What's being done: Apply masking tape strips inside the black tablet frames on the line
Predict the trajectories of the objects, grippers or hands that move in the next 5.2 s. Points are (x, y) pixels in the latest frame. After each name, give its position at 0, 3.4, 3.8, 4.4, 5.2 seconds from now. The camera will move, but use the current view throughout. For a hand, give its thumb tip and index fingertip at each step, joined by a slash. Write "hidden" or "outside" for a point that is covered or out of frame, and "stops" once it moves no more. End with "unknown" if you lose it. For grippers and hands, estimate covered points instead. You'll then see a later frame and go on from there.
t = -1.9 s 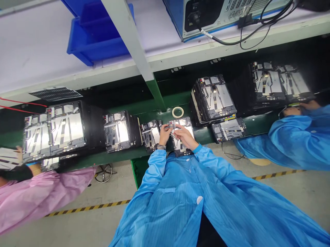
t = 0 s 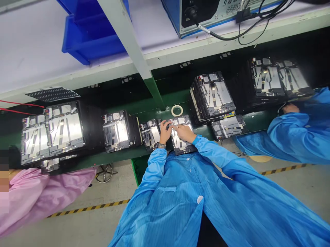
black tablet frame with silver backplate: (183, 135) (153, 133) (146, 127) stops
right hand: (177, 132)/(171, 127) (157, 134)/(162, 131) unknown

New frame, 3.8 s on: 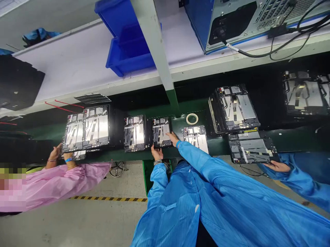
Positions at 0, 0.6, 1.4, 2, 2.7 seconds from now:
black tablet frame with silver backplate: (253, 150) (253, 150) (253, 150) (254, 143) (259, 154)
left hand: (154, 144)/(156, 142) (158, 146)/(160, 145) (164, 147)/(165, 147) (246, 148)/(241, 146) (258, 155)/(245, 152)

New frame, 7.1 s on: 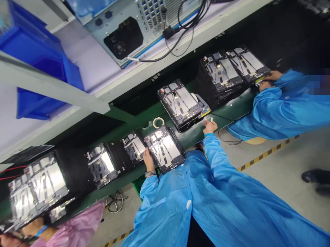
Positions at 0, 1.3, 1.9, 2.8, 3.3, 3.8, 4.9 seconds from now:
left hand: (143, 148)/(143, 146) (163, 134)/(160, 128) (163, 135)/(160, 128) (163, 134)/(160, 129) (165, 137)/(161, 129) (147, 137)/(146, 128) (150, 144)/(146, 140)
right hand: (206, 119)/(210, 119) (163, 130)/(155, 118) (165, 133)/(157, 125) (164, 133)/(160, 119) (165, 132)/(164, 119) (163, 136)/(161, 121) (151, 142)/(142, 139)

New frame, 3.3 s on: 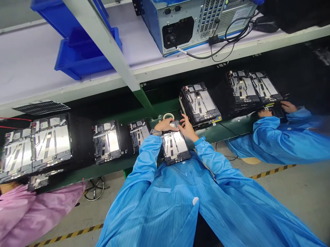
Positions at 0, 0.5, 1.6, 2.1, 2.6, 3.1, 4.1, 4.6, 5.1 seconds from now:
black tablet frame with silver backplate: (175, 143) (175, 143) (175, 143) (175, 143) (175, 143) (175, 143) (175, 143) (172, 142) (168, 142)
left hand: (178, 130)/(174, 122) (165, 125)/(164, 117) (160, 134)/(157, 129) (159, 134)/(156, 126) (160, 134)/(160, 130) (160, 134)/(161, 131) (161, 131)/(160, 127) (164, 146)/(160, 143) (155, 145)/(151, 141)
right hand: (179, 126)/(181, 114) (177, 129)/(179, 115) (164, 131)/(157, 126) (164, 140)/(161, 135) (165, 135)/(161, 134) (166, 135)/(162, 136) (215, 130)/(215, 132) (216, 124)/(217, 126) unknown

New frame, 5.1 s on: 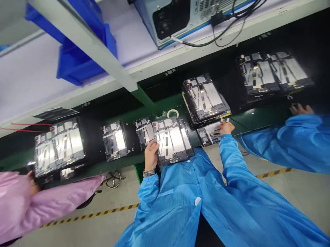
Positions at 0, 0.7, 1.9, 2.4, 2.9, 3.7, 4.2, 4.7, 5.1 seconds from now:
black tablet frame with silver backplate: (169, 141) (144, 133) stops
left hand: (157, 144)/(154, 140) (139, 137)/(134, 134) (177, 126)/(174, 117) stops

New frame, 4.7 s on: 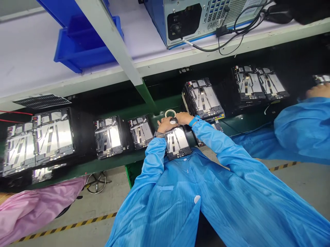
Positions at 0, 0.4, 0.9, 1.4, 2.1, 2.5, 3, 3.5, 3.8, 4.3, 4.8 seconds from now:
left hand: (179, 125)/(173, 119) (179, 126)/(173, 119) (164, 126)/(162, 117) (163, 132)/(160, 126) (163, 130)/(160, 127) (163, 130)/(159, 126) (163, 129)/(158, 125) (163, 130)/(160, 125) (163, 129)/(162, 127) stops
right hand: (180, 125)/(178, 120) (180, 122)/(182, 117) (179, 124)/(177, 119) (166, 128)/(165, 129) (166, 126)/(164, 124) (167, 131)/(164, 126) (166, 131)/(163, 129) (171, 133)/(168, 130) (171, 131)/(168, 129) stops

